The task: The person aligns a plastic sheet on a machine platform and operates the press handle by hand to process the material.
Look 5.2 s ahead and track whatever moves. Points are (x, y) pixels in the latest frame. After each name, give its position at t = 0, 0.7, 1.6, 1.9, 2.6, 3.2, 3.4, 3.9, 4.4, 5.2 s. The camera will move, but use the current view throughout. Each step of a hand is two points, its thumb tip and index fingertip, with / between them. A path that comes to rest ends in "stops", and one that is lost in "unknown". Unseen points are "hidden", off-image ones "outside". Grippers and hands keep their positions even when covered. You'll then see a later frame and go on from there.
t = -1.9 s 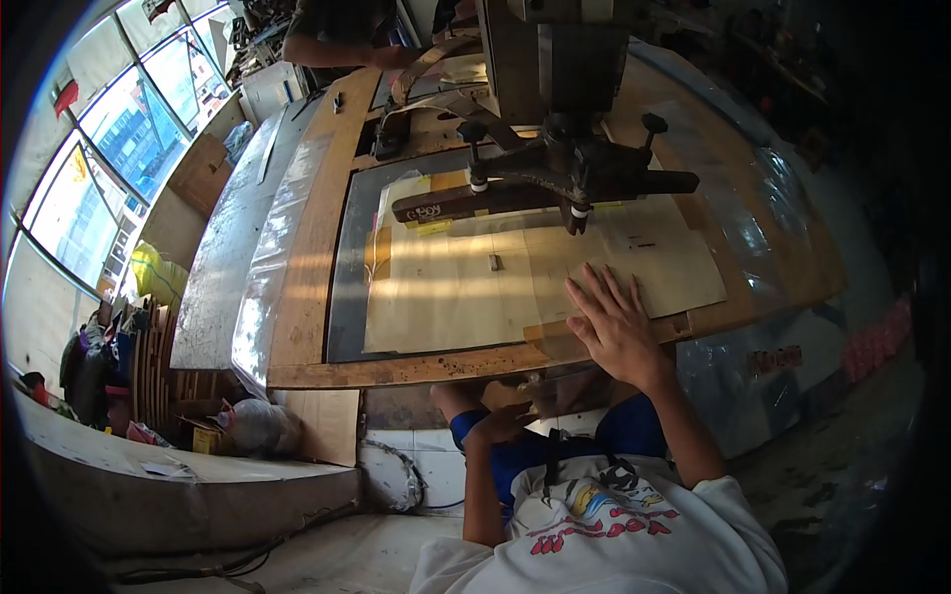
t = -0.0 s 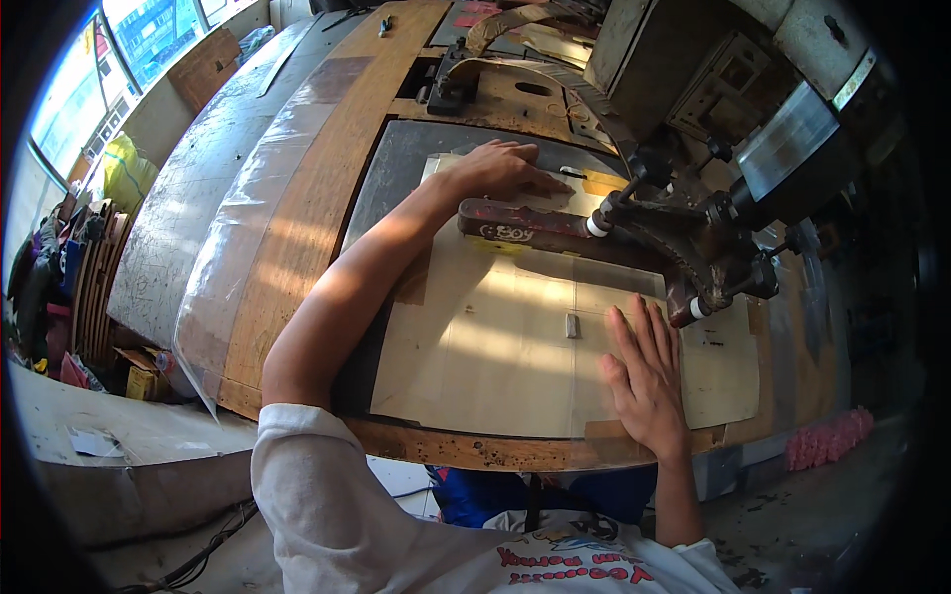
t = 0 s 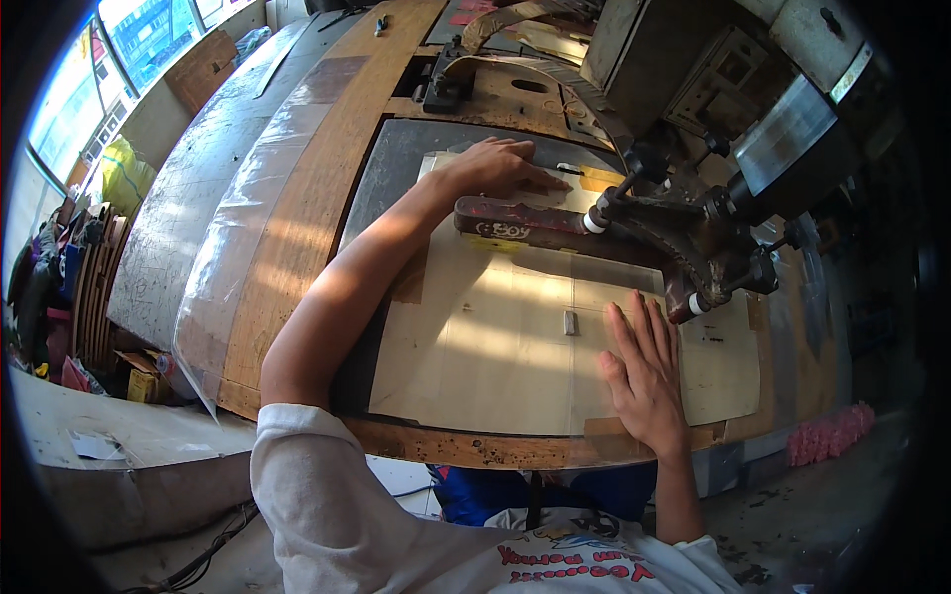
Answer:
clear plastic sheet: (617, 327) (611, 332) (608, 338) (609, 338) (619, 330) (620, 326) (620, 338) (643, 365) stops
left hand: (528, 179)/(566, 184) (526, 187)/(561, 181) (535, 184)/(560, 176) (534, 184)/(563, 175) (528, 183)/(558, 179) (529, 183)/(554, 176) (519, 178)/(547, 175) (399, 240)/(420, 222) (545, 450)/(547, 440) (497, 395)/(512, 383)

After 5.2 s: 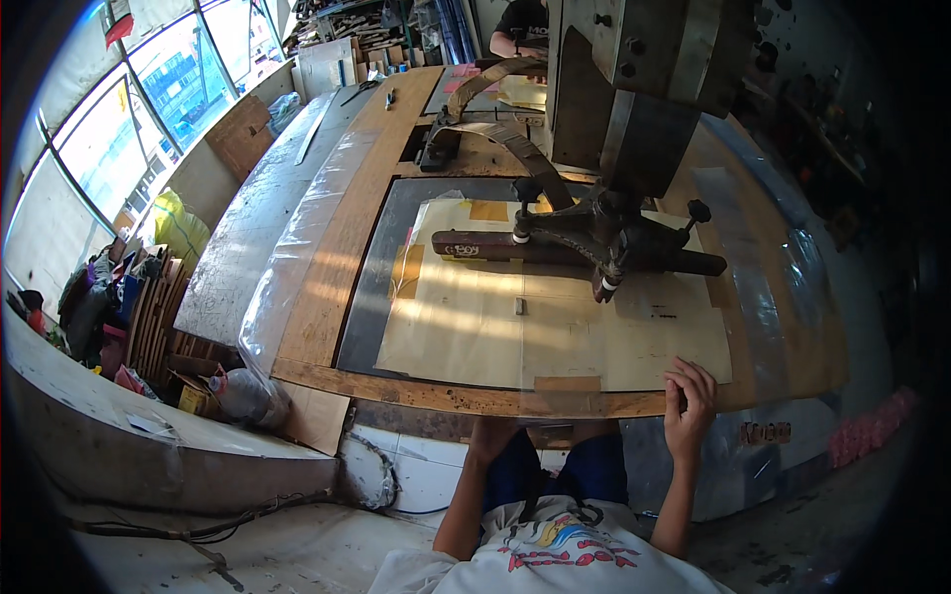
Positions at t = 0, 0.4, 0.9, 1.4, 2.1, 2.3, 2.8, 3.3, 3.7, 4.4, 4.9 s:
clear plastic sheet: (562, 327) (562, 327) (562, 327) (562, 327) (562, 327) (562, 327) (558, 334) (580, 358) (604, 378) (682, 388) (806, 336)
left hand: (500, 399)/(515, 389) (507, 401)/(523, 389) (507, 405)/(512, 390) (506, 403)/(514, 393) (497, 408)/(503, 395) (497, 408)/(501, 397) (533, 421)/(535, 416) (557, 447)/(567, 435) (588, 435)/(592, 429) (655, 415)/(674, 406) (873, 253)/(866, 250)
right hand: (672, 378)/(670, 375) (669, 378)/(667, 372) (667, 377)/(665, 372) (671, 379)/(668, 374) (663, 374)/(660, 370) (667, 375)/(664, 370) (647, 359)/(642, 351) (605, 424)/(615, 411) (606, 358)/(598, 326) (741, 416)/(673, 388) (683, 425)/(692, 402)

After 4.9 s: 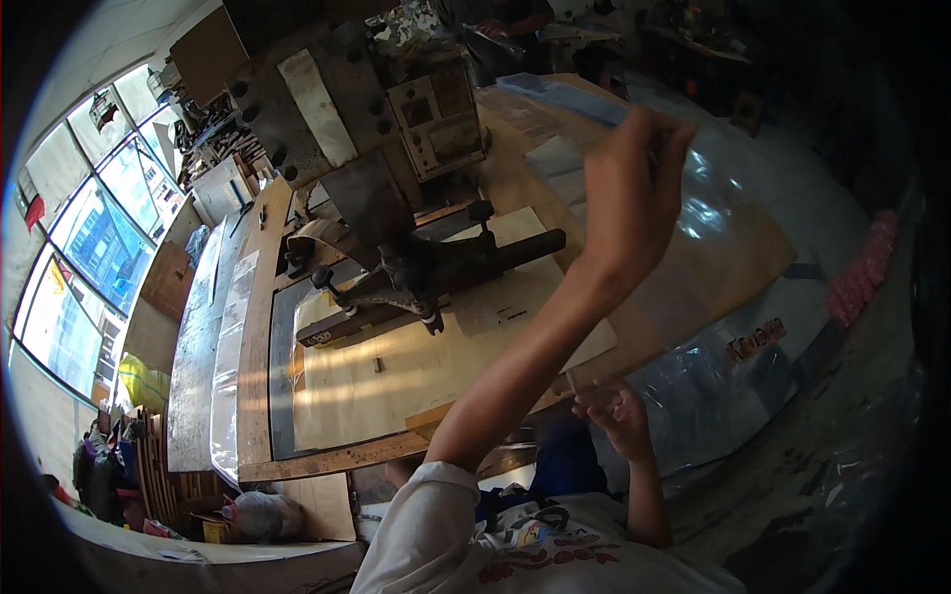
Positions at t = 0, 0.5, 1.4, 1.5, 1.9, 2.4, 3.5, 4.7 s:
clear plastic sheet: (654, 267) (636, 237) (608, 229) (613, 228) (606, 223) stops
clear plastic sheet: (229, 356) (229, 356) (226, 349) (227, 350) (225, 351) (274, 424) (511, 500) (427, 437)
left hand: (683, 128)/(673, 132) (655, 265)/(643, 227) (236, 437)/(220, 438) (229, 441)/(220, 445) (220, 433)/(221, 439) (292, 448)/(290, 457) (264, 335)/(250, 335) (243, 482)/(239, 479)
right hand: (590, 405)/(595, 377) (697, 257)/(696, 239) (674, 282)/(672, 269) (682, 300)/(681, 279) (704, 324)/(700, 302) (422, 478)/(410, 442) (546, 470)/(547, 467) (632, 373)/(633, 360)

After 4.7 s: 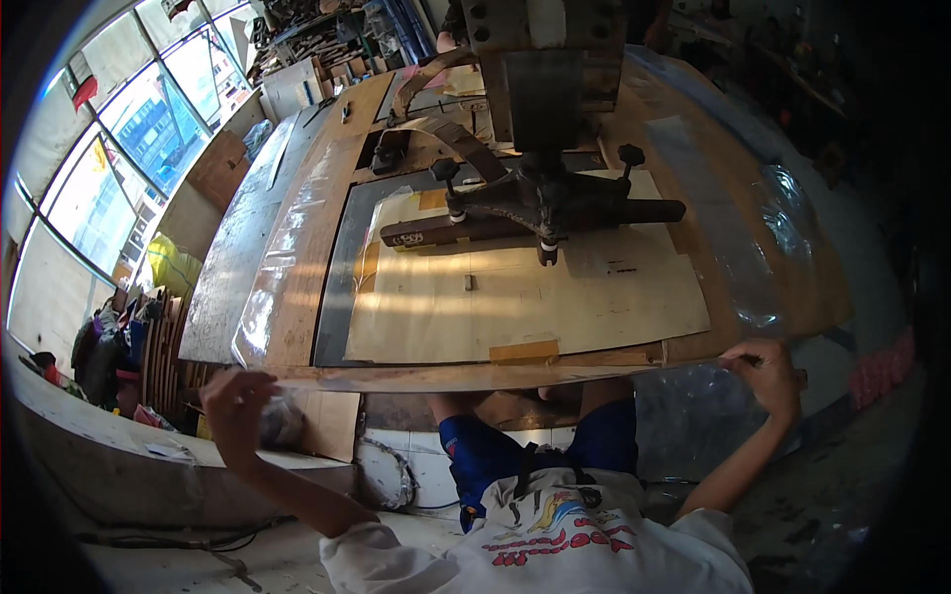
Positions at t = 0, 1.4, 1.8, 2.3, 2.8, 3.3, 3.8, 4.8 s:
clear plastic sheet: (505, 374) (576, 445) (549, 433) (552, 390) (541, 377) (532, 333) (524, 327) (518, 320)
left hand: (280, 382)/(276, 377) (478, 496)/(469, 495) (470, 482)/(460, 484) (550, 365)/(536, 330) (541, 349)/(528, 321) (526, 298)/(508, 262) (516, 288)/(497, 259) (498, 296)/(483, 265)
right hand: (720, 365)/(723, 353) (628, 345)/(617, 315) (607, 338)/(596, 308) (587, 351)/(582, 319) (539, 324)/(526, 293) (543, 327)/(548, 286) (542, 331)/(539, 299) (541, 310)/(535, 283)

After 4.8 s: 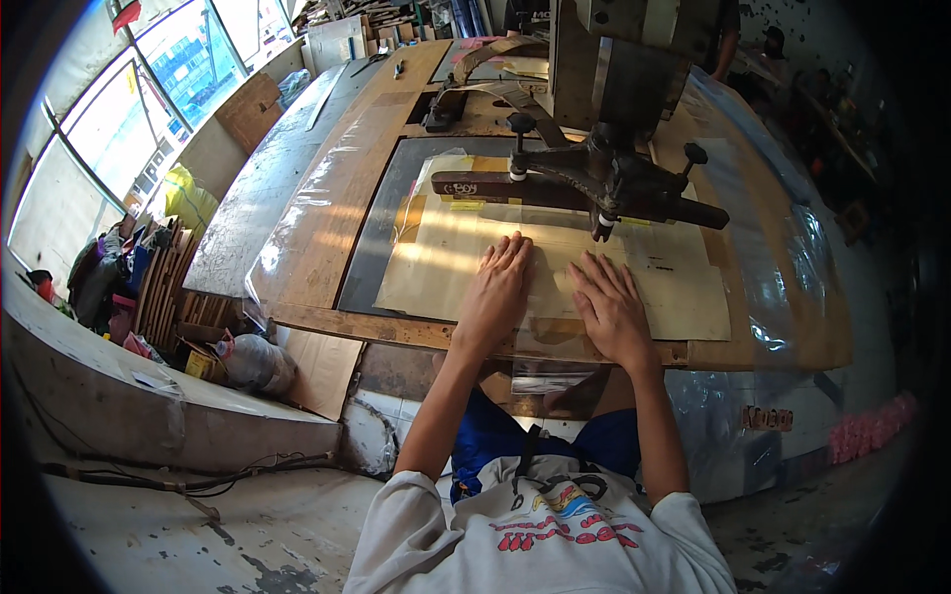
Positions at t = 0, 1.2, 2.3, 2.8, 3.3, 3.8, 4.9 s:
clear plastic sheet: (553, 297) (560, 269) (567, 265) (565, 268) stops
left hand: (538, 269)/(527, 236) (499, 167)/(512, 155) (515, 182)/(534, 169) (512, 183)/(534, 171) (512, 183)/(532, 167) (513, 176)/(532, 161) (509, 172)/(524, 163)
right hand: (578, 291)/(575, 263) (595, 324)/(600, 306) (587, 343)/(600, 324) (587, 327)/(600, 300) (597, 321)/(600, 301) (596, 318)/(598, 297) (582, 330)/(586, 306)

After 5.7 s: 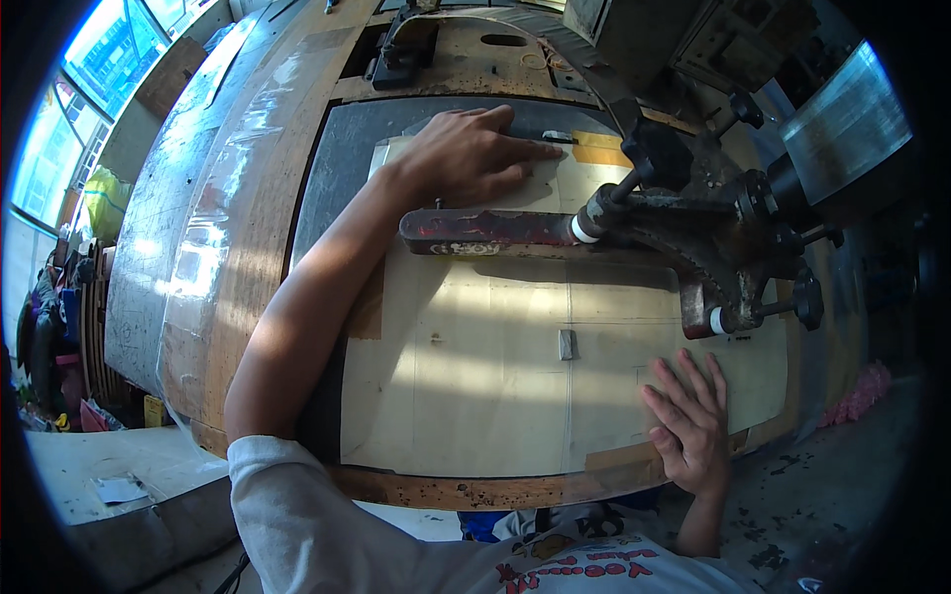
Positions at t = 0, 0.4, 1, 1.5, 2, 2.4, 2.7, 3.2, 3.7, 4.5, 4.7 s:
left hand: (528, 164)/(539, 148) (523, 156)/(549, 140) (525, 157)/(551, 141) (526, 161)/(552, 141) (532, 166)/(558, 140) (527, 170)/(551, 150) (527, 175)/(531, 162) (527, 174)/(532, 163) (529, 171)/(536, 161) (523, 167)/(516, 162) (523, 166)/(527, 157)
right hand: (649, 425)/(642, 388) (618, 460)/(617, 411) (568, 471)/(566, 416) (580, 468)/(577, 418) (650, 435)/(653, 408) (655, 426)/(656, 404) stops

